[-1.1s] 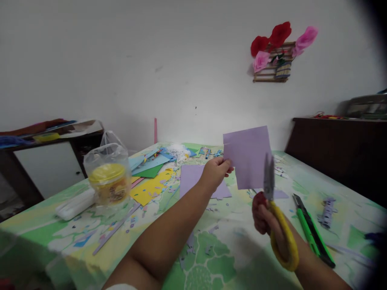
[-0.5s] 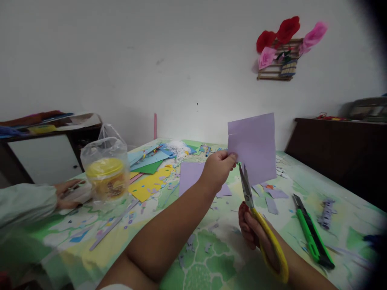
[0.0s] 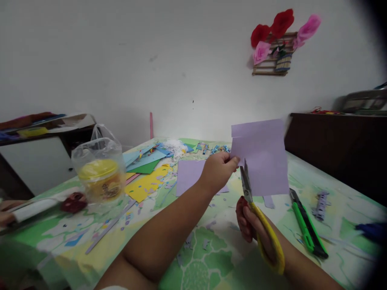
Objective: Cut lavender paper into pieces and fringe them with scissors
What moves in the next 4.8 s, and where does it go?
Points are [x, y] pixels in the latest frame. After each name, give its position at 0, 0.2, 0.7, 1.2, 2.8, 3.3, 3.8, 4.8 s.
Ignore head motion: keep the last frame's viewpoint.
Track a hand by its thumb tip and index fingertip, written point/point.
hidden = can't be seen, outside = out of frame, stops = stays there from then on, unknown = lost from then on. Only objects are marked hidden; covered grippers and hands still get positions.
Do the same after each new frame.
scissors with yellow and red handles: [250, 202] [252, 201] [251, 202] [254, 202] hidden hidden [254, 211] [251, 211]
notched lavender paper sheet: [261, 157] [263, 158] [260, 157] [248, 147] [293, 161] [277, 158] [275, 163] [278, 165]
left hand: [239, 158]/[237, 168] [242, 160]/[239, 170] [244, 162]/[242, 171] [247, 164]/[245, 172] [254, 173]/[247, 182] [255, 159]/[242, 177] [255, 158]/[242, 173] [252, 159]/[241, 174]
right hand: [241, 204]/[242, 216] [244, 203]/[244, 215] [243, 204]/[240, 213] [243, 208]/[238, 209] unknown

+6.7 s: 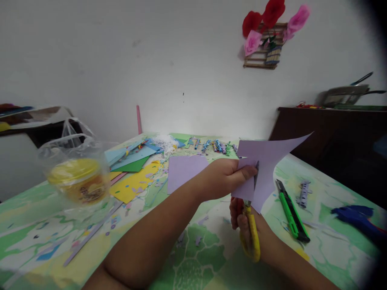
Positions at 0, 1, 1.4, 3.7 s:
scissors with yellow and red handles: [248, 207] [248, 207] [249, 208] [263, 182]
notched lavender paper sheet: [266, 164] [265, 166] [260, 164] [289, 222]
left hand: [258, 170]/[243, 184] [257, 170]/[243, 185] [256, 170]/[241, 185] [232, 179]/[238, 194]
right hand: [234, 212]/[230, 211] [234, 211]/[231, 211] [235, 210]/[233, 213] [259, 182]/[238, 193]

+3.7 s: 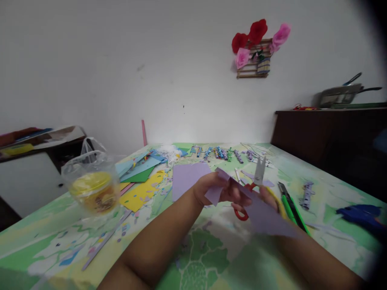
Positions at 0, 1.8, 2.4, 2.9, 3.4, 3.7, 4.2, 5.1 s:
scissors with yellow and red handles: [259, 184] hidden [235, 211] [235, 216] [235, 217] [236, 216] [236, 216] [238, 212]
notched lavender paper sheet: [261, 211] hidden [238, 192] stops
small lavender paper piece: [214, 195] [207, 208] [205, 204] stops
left hand: [226, 182]/[232, 196] [215, 209]/[216, 206] [213, 200]/[213, 205] [212, 210]/[214, 213] [211, 212]/[214, 215] [210, 210]/[213, 214] [210, 206]/[213, 214] [214, 199]/[214, 205]

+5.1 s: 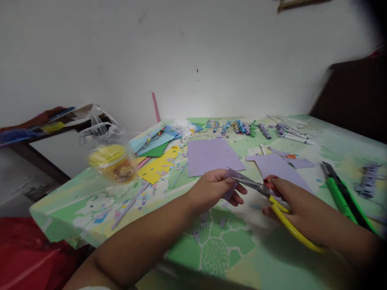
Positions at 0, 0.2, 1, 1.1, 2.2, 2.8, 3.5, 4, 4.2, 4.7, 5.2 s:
scissors with yellow and red handles: [268, 194] [267, 194] [268, 200] [269, 200] [269, 201] [269, 201] [268, 204] [268, 207] [268, 205] [270, 205] [272, 203]
left hand: [243, 179]/[241, 185] [246, 182]/[243, 191] [241, 184]/[242, 191] [241, 185]/[242, 192] [240, 192]/[241, 200] [237, 184]/[240, 189] [237, 196]/[239, 202] [236, 197]/[238, 206] [237, 197]/[239, 207] [239, 198]/[238, 208] [242, 193]/[243, 197]
right hand: [262, 206]/[262, 192] [262, 207]/[262, 194] [262, 212]/[262, 203] [262, 213]/[262, 201] [261, 213]/[262, 198] [263, 212]/[260, 195] [260, 218]/[258, 199] [260, 221]/[258, 199] [259, 220]/[260, 199] [260, 217]/[264, 202] [263, 215]/[267, 202]

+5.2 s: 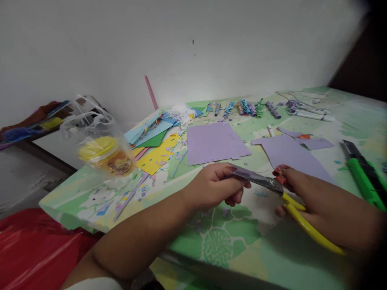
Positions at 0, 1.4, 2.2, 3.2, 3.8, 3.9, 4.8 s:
left hand: [247, 183]/[248, 188] [242, 185]/[249, 187] [246, 190]/[253, 192] [252, 174]/[250, 180] [250, 180]/[249, 190] [249, 181]/[249, 191] [257, 186]/[254, 191]
right hand: [271, 204]/[276, 189] [270, 208]/[268, 187] [272, 208]/[273, 192] [274, 208]/[269, 187] [273, 211]/[268, 190] [272, 211]/[269, 191] [275, 207]/[272, 186]

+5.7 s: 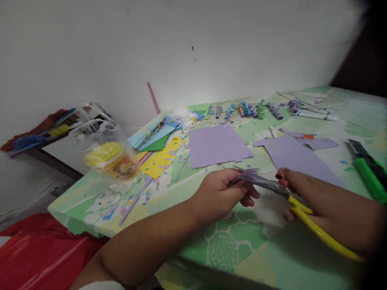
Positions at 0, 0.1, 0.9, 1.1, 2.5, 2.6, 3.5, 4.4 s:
left hand: [251, 183]/[256, 194] [250, 182]/[255, 195] [247, 185]/[251, 193] [249, 184]/[252, 190] [246, 189]/[252, 193] [246, 189]/[252, 193] [258, 190]/[256, 203] [251, 184]/[252, 187]
right hand: [277, 209]/[276, 189] [275, 208]/[276, 190] [274, 207]/[276, 194] [275, 205]/[278, 191] [276, 210]/[269, 189] [277, 211]/[269, 191] [280, 211]/[277, 190] [278, 208]/[273, 192]

